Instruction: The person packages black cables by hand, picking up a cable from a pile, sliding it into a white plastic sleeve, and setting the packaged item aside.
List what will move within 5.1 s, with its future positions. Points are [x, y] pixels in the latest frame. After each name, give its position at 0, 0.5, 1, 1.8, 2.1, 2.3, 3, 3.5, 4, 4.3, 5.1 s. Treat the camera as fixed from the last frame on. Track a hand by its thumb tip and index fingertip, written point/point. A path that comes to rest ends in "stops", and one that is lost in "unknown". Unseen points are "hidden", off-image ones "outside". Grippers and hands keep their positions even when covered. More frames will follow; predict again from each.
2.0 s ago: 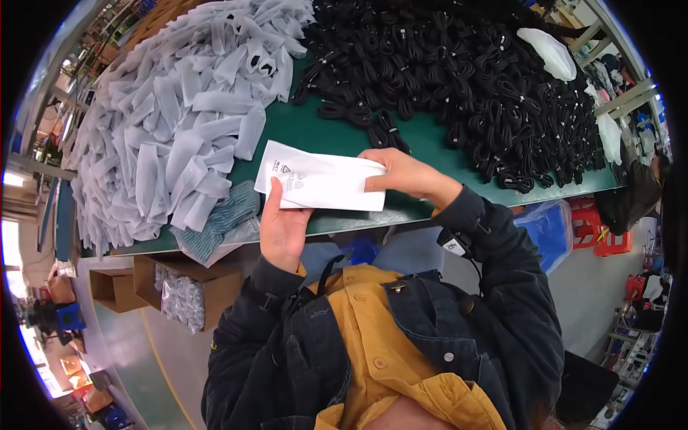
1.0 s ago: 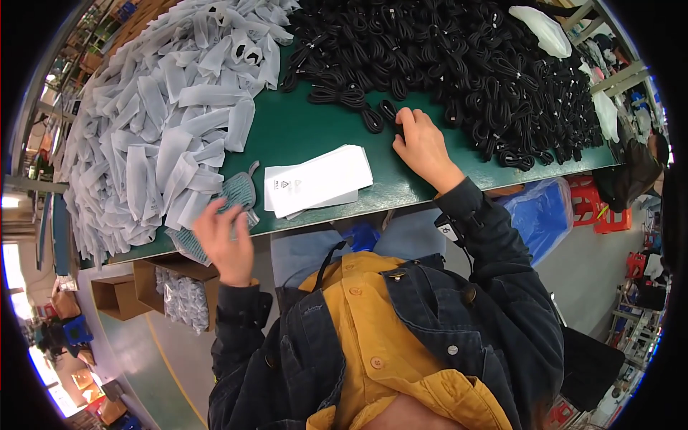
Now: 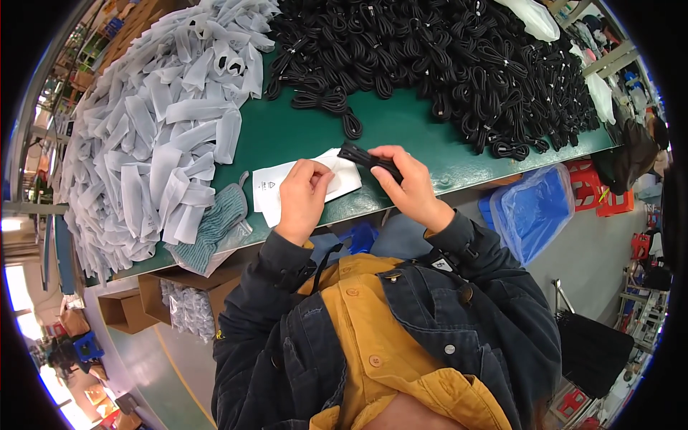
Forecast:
coiled black cable: [369, 161] [361, 177] [351, 167] hidden hidden hidden hidden hidden hidden hidden hidden
coiled black cable: [318, 101] [318, 101] [318, 101] [325, 99] [357, 131] [373, 148] [377, 167] [379, 179] [431, 152] [412, 152] [367, 182]
white plastic sleeve: [301, 178] [294, 168] [325, 170] [228, 114] stops
left hand: [327, 174]/[325, 174] [329, 175]/[325, 171] [323, 158]/[320, 155] [343, 173]/[341, 169] [339, 176]/[335, 173] [336, 173]/[332, 173] [334, 172]/[329, 170] [332, 171]/[327, 168] [328, 170]/[324, 168] [334, 172]/[330, 169] [335, 174]/[331, 172]
right hand: [377, 167]/[377, 149] [375, 184]/[363, 173] [356, 169]/[349, 156] [336, 105]/[340, 95] [380, 137]/[371, 135] [395, 152]/[385, 149] [399, 170]/[387, 169] [395, 175]/[387, 181] [413, 155]/[420, 142] [413, 154]/[419, 141] [368, 171]/[364, 180]

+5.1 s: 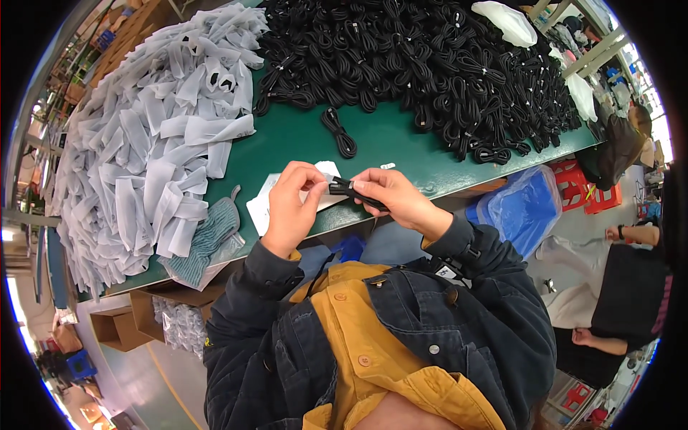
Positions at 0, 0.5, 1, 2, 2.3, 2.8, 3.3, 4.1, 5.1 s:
coiled black cable: [355, 192] [343, 182] [336, 154] hidden hidden hidden hidden hidden hidden
coiled black cable: [340, 132] [340, 132] [340, 132] hidden hidden [337, 119] [359, 153] [354, 187] hidden
white plastic sleeve: [299, 189] [299, 173] [312, 177] [305, 169] [287, 166] [221, 127] [221, 127] [221, 127] hidden
white plastic sleeve: hidden hidden hidden hidden hidden hidden [295, 193] [295, 188] [225, 143]
left hand: [323, 185]/[320, 184] [321, 182]/[317, 177] [309, 157]/[308, 160] [295, 150]/[311, 137] [293, 158]/[297, 141] [326, 190]/[324, 180] [330, 186]/[324, 184] [327, 187]/[323, 186] [232, 156]/[228, 143]
right hand: [355, 182]/[351, 191] [354, 196]/[341, 185] [334, 166]/[347, 145] [315, 172]/[314, 159] [311, 123]/[316, 119] [341, 140]/[335, 128] [360, 162]/[352, 153] [369, 190]/[355, 177] [450, 141]/[446, 132]

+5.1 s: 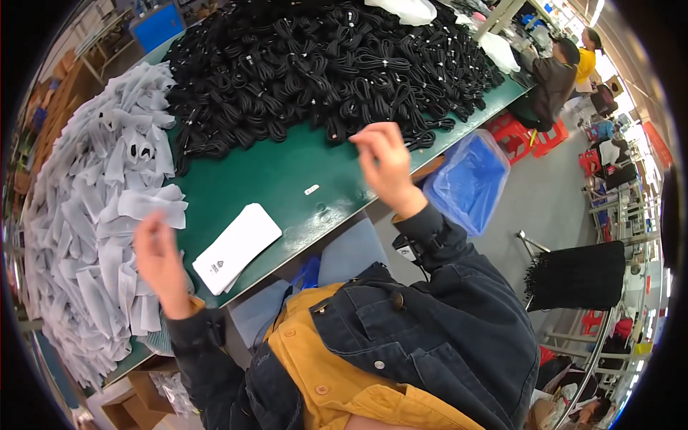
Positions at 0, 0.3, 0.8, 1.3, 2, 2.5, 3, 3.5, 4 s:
coiled black cable: [417, 141] [408, 144] [397, 153] [390, 139] [288, 199] [284, 204] [280, 204] [290, 222] [281, 214]
white plastic sleeve: hidden hidden hidden hidden [227, 248] [224, 254] [222, 250] [214, 257] [218, 249]
left hand: [164, 226]/[158, 214] [250, 234]/[243, 224] [254, 234]/[247, 229] [262, 226]/[255, 220] [257, 230]/[253, 227] [267, 229]/[260, 227] [251, 221]/[249, 222] [260, 233]/[258, 231] [241, 231]/[239, 231]
right hand: [364, 144]/[356, 138] [419, 150]/[417, 138] [405, 159]/[401, 146] [390, 143]/[386, 134] [294, 215]/[280, 184] [288, 216]/[283, 199] [291, 211]/[283, 196] [282, 214]/[287, 227] [280, 204]/[282, 215]

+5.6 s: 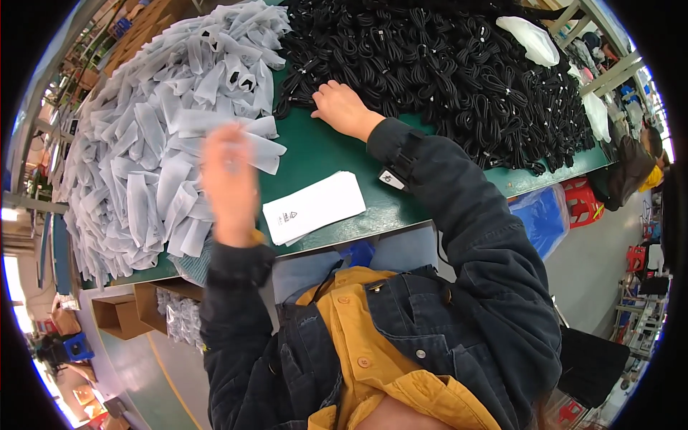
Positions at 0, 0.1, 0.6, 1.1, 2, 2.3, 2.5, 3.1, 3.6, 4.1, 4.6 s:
coiled black cable: [310, 103] [309, 108] [367, 154] [380, 185] [369, 201] [368, 209] [354, 213] [388, 184] [363, 187] [365, 201] [344, 178]
white plastic sleeve: hidden hidden hidden [307, 205] [300, 208] [297, 207] [301, 207] [295, 194] [302, 189] [299, 204] [329, 191]
left hand: [252, 150]/[247, 139] [320, 186]/[316, 173] [337, 198]/[334, 196] [338, 197]/[336, 196] [330, 199]/[329, 198] [336, 200]/[336, 199] [331, 199]/[329, 198] [320, 193]/[317, 191] [322, 186]/[318, 186] [339, 197]/[335, 196] [323, 173]/[319, 173]
right hand: [313, 106]/[315, 96] [318, 113]/[319, 104] [375, 166]/[375, 150] [388, 197]/[387, 179] [376, 208]/[372, 197] [371, 215]/[367, 201] [373, 219]/[362, 204] [385, 188]/[385, 171] [368, 202]/[368, 180] [368, 212]/[365, 201] [348, 188]/[351, 164]

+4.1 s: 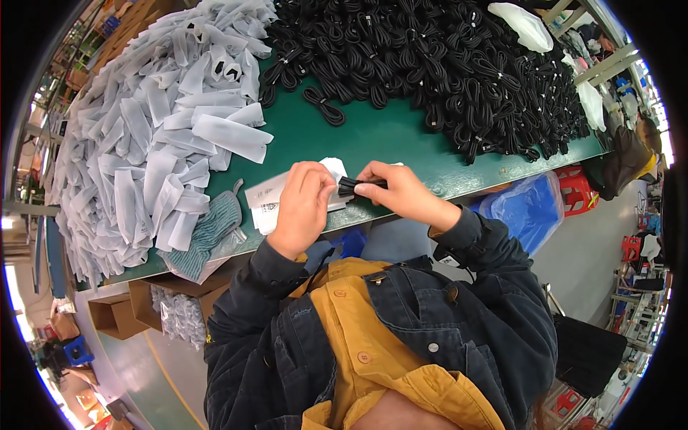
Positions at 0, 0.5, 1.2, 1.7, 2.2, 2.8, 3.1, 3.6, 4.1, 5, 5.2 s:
coiled black cable: [357, 187] [334, 162] hidden hidden hidden hidden hidden hidden hidden hidden hidden
coiled black cable: [324, 106] [324, 106] [319, 98] [345, 117] [365, 158] [356, 184] [365, 190] [311, 148] hidden hidden hidden
coiled black cable: hidden hidden hidden hidden hidden hidden hidden hidden hidden [363, 129] [364, 166]
white plastic sleeve: [290, 191] [320, 177] [207, 107] [207, 107] [207, 107] [207, 107] [207, 107] [207, 107] hidden hidden hidden
white plastic sleeve: hidden hidden hidden hidden [299, 190] [296, 193] [300, 193] [303, 174] [191, 115] stops
left hand: [330, 183]/[326, 181] [312, 157]/[309, 158] [223, 225]/[214, 210] [232, 221]/[225, 212] [334, 191]/[331, 184] [325, 185]/[320, 181] [330, 190]/[330, 188] [290, 145]/[289, 145] [270, 150]/[262, 135] [331, 186]/[326, 184] [325, 181]/[319, 179]
right hand: [360, 198]/[357, 187] [338, 172]/[341, 148] [329, 119]/[319, 103] [354, 124]/[350, 110] [363, 169]/[359, 151] [368, 186]/[352, 172] [360, 191]/[349, 183] [331, 161]/[326, 144] [328, 98]/[323, 85] [390, 140]/[393, 130] [395, 172]/[395, 160]

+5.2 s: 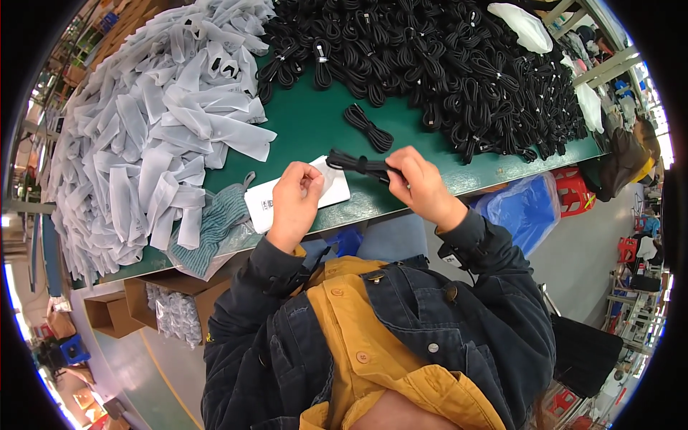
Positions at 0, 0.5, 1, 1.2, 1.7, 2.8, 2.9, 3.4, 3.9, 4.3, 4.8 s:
coiled black cable: [361, 166] [357, 190] [356, 190] [348, 191] [351, 183] hidden hidden hidden hidden hidden hidden
coiled black cable: [368, 128] [368, 128] [368, 128] [368, 128] [368, 128] [364, 120] [376, 131] [371, 152] [355, 173] [353, 184] [304, 133]
white plastic sleeve: [295, 190] [287, 193] [284, 193] [284, 195] [293, 192] [198, 118] stops
white plastic sleeve: hidden hidden hidden hidden hidden hidden hidden [296, 191] [295, 189] [300, 178] [294, 155]
left hand: [321, 179]/[315, 178] [314, 182]/[310, 180] [318, 189]/[316, 187] [314, 188]/[310, 183] [313, 191]/[310, 187] [304, 173]/[302, 159] [330, 183]/[329, 173] [328, 182]/[322, 181] [324, 178]/[318, 177] [332, 179]/[329, 175] [280, 130]/[288, 127]
right hand: [392, 172]/[392, 160] [392, 196]/[381, 186] [378, 198]/[370, 180] [377, 202]/[363, 195] [369, 186]/[365, 171] [384, 137]/[366, 128] [390, 144]/[374, 134] [374, 158]/[374, 147] [369, 177]/[367, 168] [354, 176]/[350, 168] [323, 149]/[315, 132]

